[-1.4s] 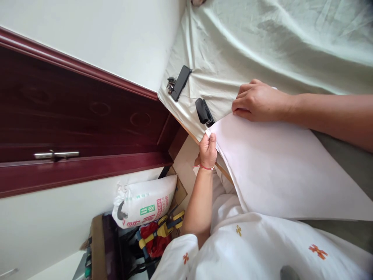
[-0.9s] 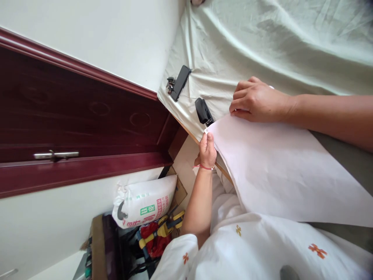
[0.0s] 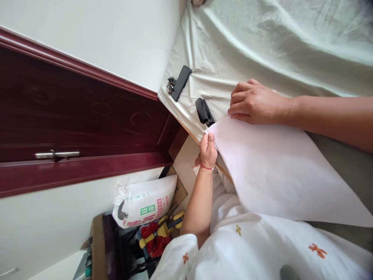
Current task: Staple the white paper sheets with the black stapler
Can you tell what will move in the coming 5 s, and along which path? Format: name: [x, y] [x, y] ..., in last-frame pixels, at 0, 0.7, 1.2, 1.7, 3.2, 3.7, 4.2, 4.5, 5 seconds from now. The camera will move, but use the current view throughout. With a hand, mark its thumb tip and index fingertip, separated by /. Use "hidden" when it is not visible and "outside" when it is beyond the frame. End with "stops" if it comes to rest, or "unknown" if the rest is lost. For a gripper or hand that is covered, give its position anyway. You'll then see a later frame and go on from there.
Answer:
white paper sheets: [274, 169] [273, 170] [273, 167] [274, 168] [261, 159] [254, 156] [262, 150] [261, 145] [267, 140]
left hand: [211, 133]/[216, 137] [210, 133]/[216, 133] [211, 134]/[215, 139] [212, 134]/[214, 138] [208, 124]/[208, 133] [206, 125]/[205, 128] unknown
right hand: [232, 115]/[233, 116] [232, 115]/[235, 118] [231, 115]/[236, 118] [231, 116]/[235, 118] [236, 107]/[243, 112] [237, 105]/[239, 106] [240, 95]/[241, 101] [239, 90]/[240, 77] [242, 86]/[245, 83]

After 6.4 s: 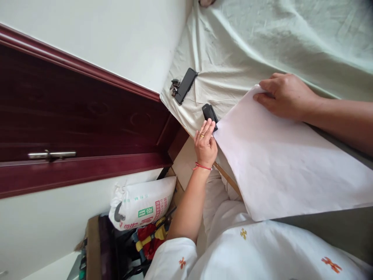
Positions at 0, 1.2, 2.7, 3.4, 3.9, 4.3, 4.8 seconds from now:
white paper sheets: [282, 157] [271, 148] [268, 150] [274, 153] [270, 151] [270, 149] [275, 153]
left hand: [210, 136]/[215, 121] [224, 151]/[220, 149] [211, 149]/[214, 149] [212, 150]/[211, 143] [208, 152]/[209, 144] [209, 151]/[211, 145] [210, 152]/[214, 146]
right hand: [255, 96]/[268, 96] [248, 104]/[250, 99] [254, 102]/[249, 100] [252, 103]/[253, 103] [251, 102]/[259, 102] unknown

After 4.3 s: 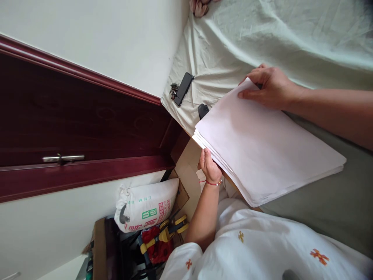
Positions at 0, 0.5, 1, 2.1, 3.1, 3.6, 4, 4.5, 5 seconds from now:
white paper sheets: [262, 143] [266, 146] [263, 146] [263, 150] [261, 154] [261, 155] [260, 154] [256, 151] [260, 152]
left hand: [205, 147]/[208, 142] [206, 148]/[210, 142] [205, 148]/[212, 146] [206, 149]/[211, 146] [204, 148]/[209, 144] [206, 148]/[212, 145] [204, 148]/[208, 144] [199, 150]/[201, 142] [193, 139]/[195, 136]

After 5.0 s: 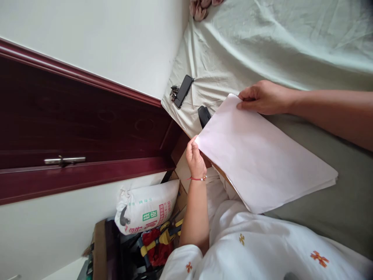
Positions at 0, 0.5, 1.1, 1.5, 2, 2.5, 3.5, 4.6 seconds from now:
white paper sheets: [260, 154] [265, 156] [266, 155] [269, 156] [268, 156] [269, 153] [267, 153] [262, 145]
left hand: [193, 142]/[195, 138] [203, 137]/[202, 140] [206, 131]/[205, 134] [205, 129]/[200, 118] [206, 130]/[204, 122] [208, 132]/[208, 121] [208, 150]/[212, 153] [207, 148]/[209, 147]
right hand: [239, 107]/[245, 109] [242, 102]/[240, 105] [247, 98]/[253, 101] [249, 97]/[255, 99] [247, 96]/[254, 99] [249, 95]/[255, 97] [234, 99]/[238, 103] [240, 103]/[240, 104]

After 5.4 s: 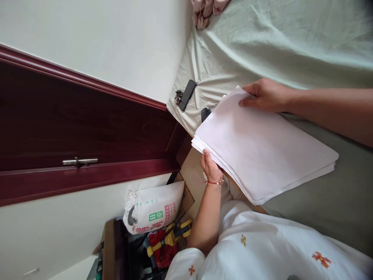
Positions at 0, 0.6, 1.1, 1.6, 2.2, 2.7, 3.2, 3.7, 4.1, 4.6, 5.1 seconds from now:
white paper sheets: [262, 145] [264, 145] [266, 145] [267, 145] [270, 147] [270, 147] [269, 146] [267, 146] [267, 146] stops

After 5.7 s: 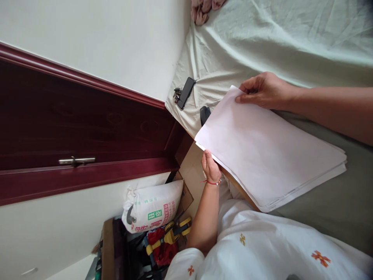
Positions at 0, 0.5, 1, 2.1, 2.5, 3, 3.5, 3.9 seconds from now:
white paper sheets: [264, 149] [264, 150] [266, 151] [265, 147] [270, 152] [282, 153] [284, 159] [277, 155]
left hand: [205, 150]/[211, 145] [203, 150]/[211, 145] [204, 150]/[213, 149] [207, 140]/[206, 137] [199, 139]/[190, 129] [204, 139]/[207, 136] [205, 139]/[203, 140] [207, 136]/[202, 138]
right hand: [237, 101]/[243, 102] [236, 100]/[238, 98] [237, 99]/[239, 100] [234, 98]/[251, 97] [233, 107]/[248, 106] [235, 101]/[250, 103] [236, 104]/[248, 103] [240, 103]/[233, 103]

